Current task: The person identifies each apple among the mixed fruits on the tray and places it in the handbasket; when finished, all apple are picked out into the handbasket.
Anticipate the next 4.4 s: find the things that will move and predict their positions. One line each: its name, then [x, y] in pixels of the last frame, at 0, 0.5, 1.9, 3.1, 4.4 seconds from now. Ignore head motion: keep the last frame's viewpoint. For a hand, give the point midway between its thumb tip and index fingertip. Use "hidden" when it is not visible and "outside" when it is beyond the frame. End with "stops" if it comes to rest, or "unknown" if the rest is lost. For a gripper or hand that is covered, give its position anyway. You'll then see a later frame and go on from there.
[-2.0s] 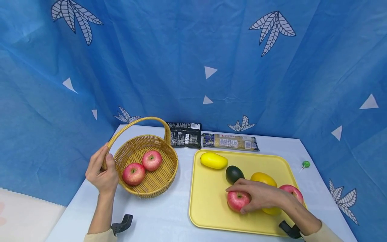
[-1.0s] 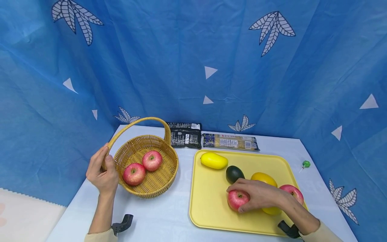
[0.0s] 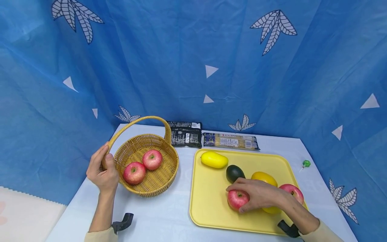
red apple: [239, 199] [239, 199] [233, 194] [221, 187] [211, 182]
right hand: [233, 204] [233, 204] [227, 199] [214, 192] [204, 187]

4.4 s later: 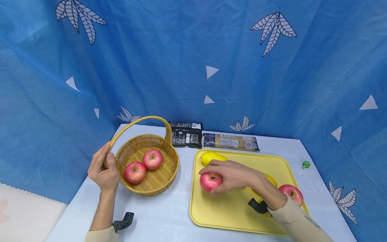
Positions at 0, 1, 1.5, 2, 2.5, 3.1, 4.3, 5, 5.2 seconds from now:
red apple: [211, 182] [197, 179] [189, 178] [182, 176] [179, 175] [173, 172] [165, 169] [159, 172] [159, 173]
right hand: [204, 186] [190, 184] [181, 183] [175, 181] [170, 179] [165, 177] [157, 171] [152, 176] [151, 177]

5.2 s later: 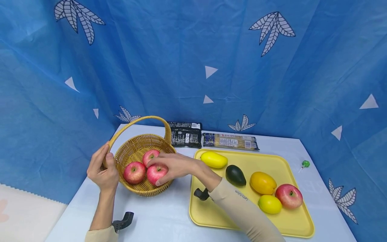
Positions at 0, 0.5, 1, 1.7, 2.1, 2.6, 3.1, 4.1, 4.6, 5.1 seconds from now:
red apple: [158, 173] [156, 175] [155, 177] [155, 177] [153, 177] [152, 177] [150, 176] stops
right hand: [150, 177] [148, 179] [148, 181] [147, 181] [145, 181] [144, 181] [141, 180] [140, 179] stops

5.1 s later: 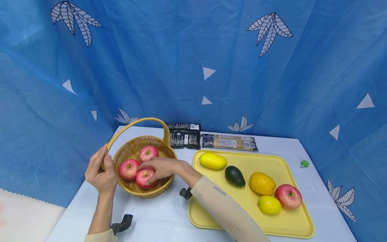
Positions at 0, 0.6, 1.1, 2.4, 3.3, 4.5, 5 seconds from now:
right hand: [139, 179] [142, 175] [149, 176] [179, 177] [199, 176] [237, 176] [254, 177]

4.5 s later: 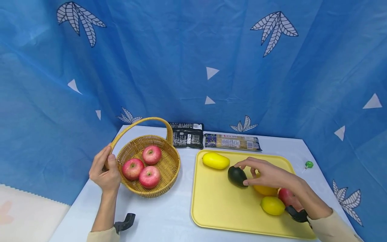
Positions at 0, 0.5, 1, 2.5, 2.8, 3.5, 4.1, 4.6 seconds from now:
right hand: [240, 177] [257, 178] [279, 178] [292, 195] stops

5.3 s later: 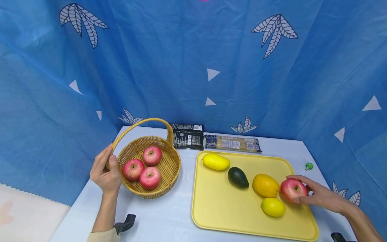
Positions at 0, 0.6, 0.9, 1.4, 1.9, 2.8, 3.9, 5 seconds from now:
red apple: [294, 191] [294, 188] [294, 187] [294, 185] [294, 184] [292, 182] [290, 182] [286, 178]
right hand: [294, 189] [294, 187] [293, 186] [293, 184] [293, 183] [292, 180] [289, 180] [285, 177]

